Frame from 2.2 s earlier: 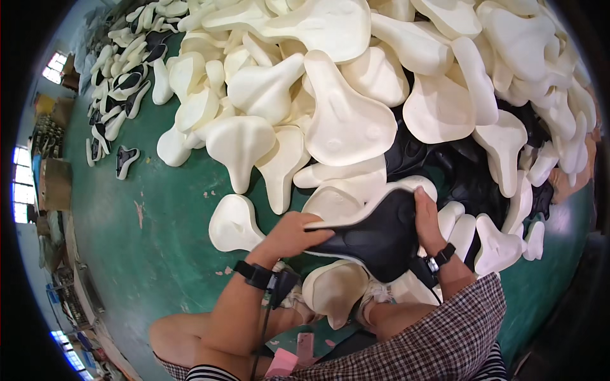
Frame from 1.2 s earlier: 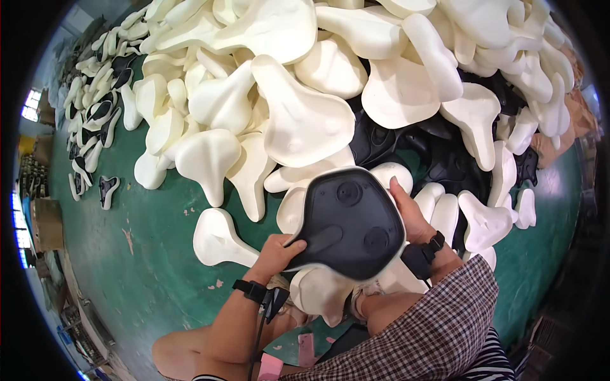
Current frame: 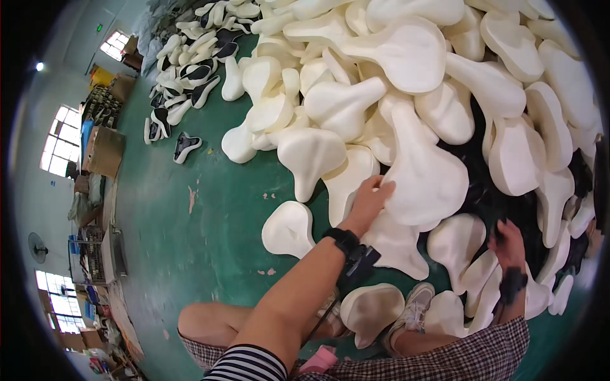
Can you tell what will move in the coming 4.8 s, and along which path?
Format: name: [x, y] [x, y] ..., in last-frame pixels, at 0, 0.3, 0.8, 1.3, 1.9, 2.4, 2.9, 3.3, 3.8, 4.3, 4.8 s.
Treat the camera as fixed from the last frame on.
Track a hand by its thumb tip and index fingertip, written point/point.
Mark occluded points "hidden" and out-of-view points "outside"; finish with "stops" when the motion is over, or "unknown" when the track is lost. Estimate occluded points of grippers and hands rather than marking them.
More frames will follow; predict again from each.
white foam saddle pad: [424, 176] [363, 215] [396, 222] [425, 220] [404, 244] [400, 254] [412, 251] [413, 286] hidden hidden hidden
black plastic saddle base: hidden [466, 263] [494, 250] [435, 241] [406, 256] [399, 265] [415, 258] [428, 275] hidden hidden hidden
white foam saddle pad: [393, 243] [393, 243] [393, 243] [393, 243] [393, 243] [393, 243] [393, 243] [393, 243] [393, 243] [387, 260] [287, 237]
white foam saddle pad: [517, 154] [517, 154] [517, 154] [517, 154] [517, 154] [517, 154] [517, 154] [517, 154] [476, 178] [481, 195] [437, 242]
left hand: [388, 185]/[385, 181] [331, 211]/[334, 211] [356, 217]/[358, 208] [401, 225]/[405, 219] [372, 195]/[367, 178] [373, 202]/[370, 192] [384, 202]/[378, 192] [395, 253]/[386, 252] [281, 163]/[279, 149] [356, 248]/[356, 229] [249, 207]/[245, 200]
right hand: [495, 226]/[495, 222] [507, 260]/[509, 256] [508, 253]/[523, 227] [458, 230]/[466, 218] [450, 252]/[452, 230] [446, 266]/[446, 239] [461, 250]/[455, 234] [464, 252]/[447, 261] [482, 207]/[481, 208] [472, 226]/[486, 211] [493, 232]/[493, 223]

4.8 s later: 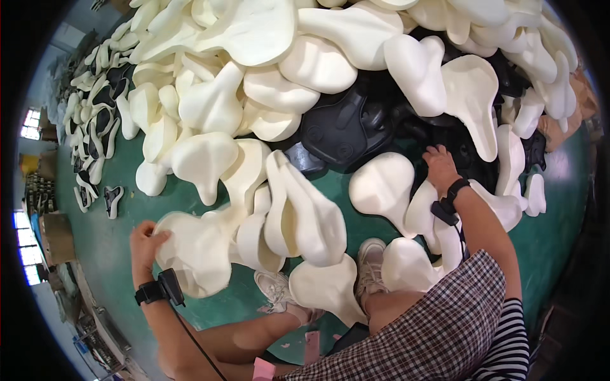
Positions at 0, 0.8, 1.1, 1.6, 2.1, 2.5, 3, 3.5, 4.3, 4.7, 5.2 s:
white foam saddle pad: [195, 250] [238, 190] [246, 196] [226, 184] [254, 191] [280, 189] [243, 237] [233, 239] [299, 199] hidden hidden
black plastic saddle base: hidden [457, 152] [409, 158] [346, 171] [302, 175] [319, 178] [310, 233] [303, 236] [334, 200] hidden hidden
white foam saddle pad: [316, 217] [316, 217] [316, 217] [316, 217] [316, 217] [316, 217] [316, 217] [316, 217] [330, 209] [332, 208] [223, 168]
white foam saddle pad: [281, 211] [281, 211] [281, 211] [281, 211] [281, 211] [281, 211] [281, 211] [281, 211] [281, 211] [281, 211] [185, 164]
white foam saddle pad: [246, 170] [246, 170] [246, 170] [246, 170] [246, 170] [246, 170] [246, 170] [246, 170] [246, 170] [246, 170] [198, 186]
left hand: [167, 232]/[163, 227] [231, 220]/[245, 208] [237, 224]/[233, 196] [289, 212]/[264, 183] [240, 186]/[265, 170] [260, 190]/[278, 176] [251, 178]/[240, 152] [243, 181]/[236, 168] [265, 217]/[266, 216] [219, 228]/[221, 215] [166, 181]/[169, 171]
right hand: [430, 164]/[426, 155] [451, 183]/[452, 180] [421, 160]/[430, 161] [365, 131]/[382, 138] [345, 165]/[349, 145] [354, 176]/[355, 161] [355, 216]/[353, 192] [347, 223]/[346, 194] [396, 177]/[383, 177] [356, 216]/[361, 196] [285, 194]/[280, 147]

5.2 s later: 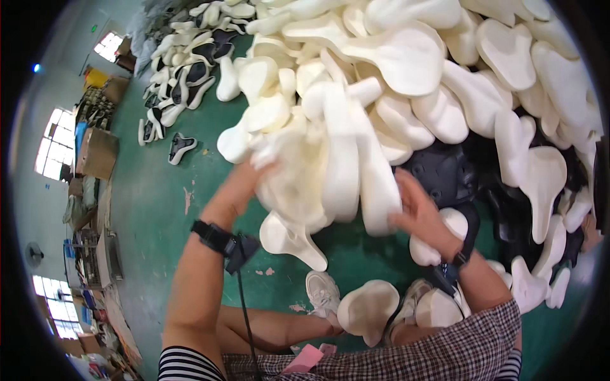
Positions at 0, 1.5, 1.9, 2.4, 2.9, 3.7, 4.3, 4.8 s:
white foam saddle pad: [368, 309] [366, 280] hidden hidden hidden hidden hidden hidden
white foam saddle pad: [437, 238] [404, 251] hidden hidden hidden hidden hidden hidden
white foam saddle pad: [438, 310] [438, 310] [438, 310] [448, 307] [462, 276] [393, 147] hidden hidden
white foam saddle pad: hidden [511, 330] [511, 330] [502, 332] [506, 335] [506, 335] [496, 342] hidden
white foam saddle pad: [495, 288] [495, 288] [495, 288] [495, 288] [495, 288] [526, 168] hidden hidden
white foam saddle pad: hidden hidden hidden hidden hidden hidden [344, 181] [350, 207]
left hand: [278, 160]/[275, 151] [351, 259]/[363, 237] [271, 96]/[271, 79] [431, 310]/[426, 286] [433, 255]/[432, 248] [340, 146]/[362, 135] [315, 195]/[324, 192] [323, 222]/[330, 216]
right hand: [391, 214]/[396, 173] [417, 269]/[423, 245] [522, 175]/[530, 156] [477, 346]/[472, 352] [454, 333]/[456, 332] [481, 217]/[483, 181] [478, 334]/[481, 328] [450, 333]/[452, 322]

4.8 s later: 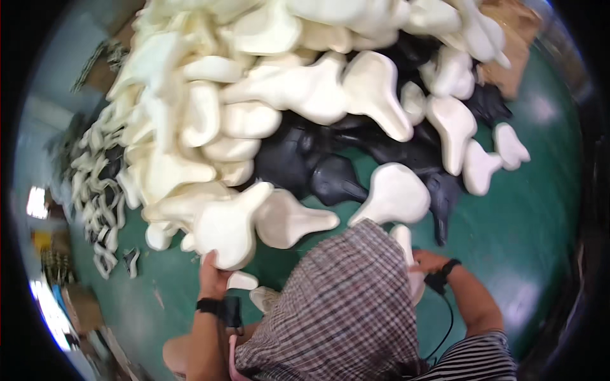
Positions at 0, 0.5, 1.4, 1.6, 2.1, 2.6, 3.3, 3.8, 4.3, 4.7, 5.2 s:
white foam saddle pad: [393, 195] [389, 200] [381, 212] [274, 154] [249, 137] stops
white foam saddle pad: [229, 229] [236, 248] [240, 216] [228, 222] [242, 232] [271, 228] [237, 204] [244, 207] [241, 225] [244, 222] [284, 212]
black plastic saddle base: [335, 180] [335, 180] [335, 180] [335, 180] [342, 182] [332, 164] [252, 203] [247, 201] [247, 232] [250, 227] [292, 216]
left hand: [213, 250]/[221, 243] [226, 266]/[233, 260] [227, 236]/[219, 233] [218, 237]/[197, 232] [219, 239]/[219, 225] [253, 238]/[252, 229] [223, 212]/[234, 204] [211, 210]/[221, 198] [199, 205]/[198, 197] [198, 201]/[194, 198] [251, 227]/[252, 239]
right hand: [407, 272]/[406, 261] [402, 228]/[408, 209] [375, 201]/[376, 199] [323, 141]/[326, 141] [378, 203]/[372, 182] [350, 177]/[350, 159] [267, 186]/[266, 178] [268, 181]/[273, 169] [272, 208]/[274, 192] [276, 195]/[277, 180] [303, 167]/[309, 175]

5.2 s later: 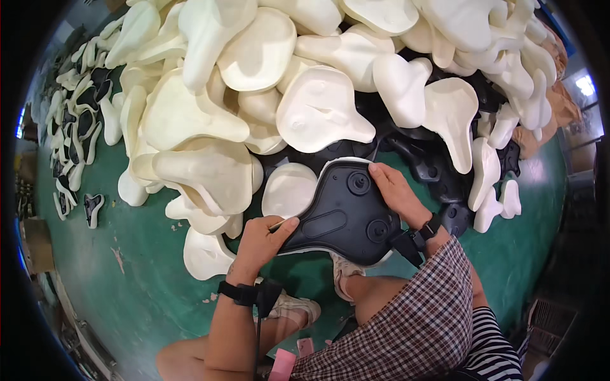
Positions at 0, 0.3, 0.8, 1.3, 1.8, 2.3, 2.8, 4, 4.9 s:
white foam saddle pad: [338, 210] [341, 232] hidden hidden hidden hidden hidden hidden hidden
black plastic saddle base: [341, 152] [341, 152] [336, 163] [372, 227] [308, 171] [292, 200] [294, 234] [320, 222] [315, 238]
white foam saddle pad: [208, 173] [208, 173] [208, 173] [209, 178] [305, 256] [292, 210] [290, 227] [313, 220] [319, 242]
left hand: [295, 220]/[286, 232] [294, 228]/[281, 236] [165, 192]/[164, 196] [230, 209]/[215, 204] [260, 229]/[259, 200] [253, 211]/[269, 194] [237, 183]/[232, 165] [285, 230]/[270, 232] [294, 226]/[288, 229]
right hand: [374, 166]/[368, 173] [373, 182]/[364, 188] [346, 167]/[349, 169] [397, 186]/[394, 182] [382, 139]/[372, 132] [341, 166]/[341, 150] [349, 205]/[340, 189] [345, 171]/[335, 172] [330, 184]/[315, 184]

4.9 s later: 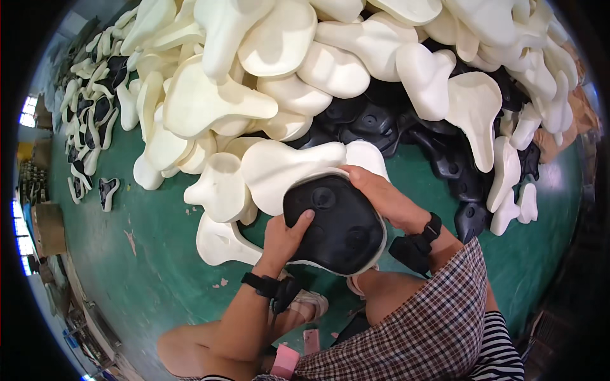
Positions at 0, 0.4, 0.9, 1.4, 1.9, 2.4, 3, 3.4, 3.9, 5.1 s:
black plastic saddle base: [334, 227] [308, 270] [315, 268] stops
white foam saddle pad: [338, 231] [313, 273] [317, 271] stops
white foam saddle pad: [367, 159] [367, 159] [384, 150] [379, 193] [379, 193] [379, 193] [379, 193] hidden hidden hidden
white foam saddle pad: [281, 170] [281, 170] [274, 168] [275, 172] [279, 220] [274, 217] [277, 165] [310, 200] [315, 198] [308, 218]
black plastic saddle base: [372, 126] [372, 126] [370, 127] [369, 127] [376, 164] [324, 216] [319, 182] [323, 189] [325, 194] [323, 208]
left hand: [313, 213]/[306, 216] [298, 257]/[286, 252] [322, 182]/[314, 147] [232, 163]/[238, 145] [264, 234]/[247, 209] [269, 229]/[265, 218] [282, 189]/[303, 184] [290, 190]/[310, 182] [290, 191]/[309, 186] [265, 175]/[258, 162]
right hand: [353, 171]/[337, 171] [350, 210]/[356, 229] [413, 135]/[414, 146] [380, 124]/[382, 132] [368, 202]/[375, 202] [346, 191]/[339, 177] [360, 168]/[362, 140] [363, 172]/[353, 157] [359, 172]/[361, 151] [391, 174]/[374, 166]

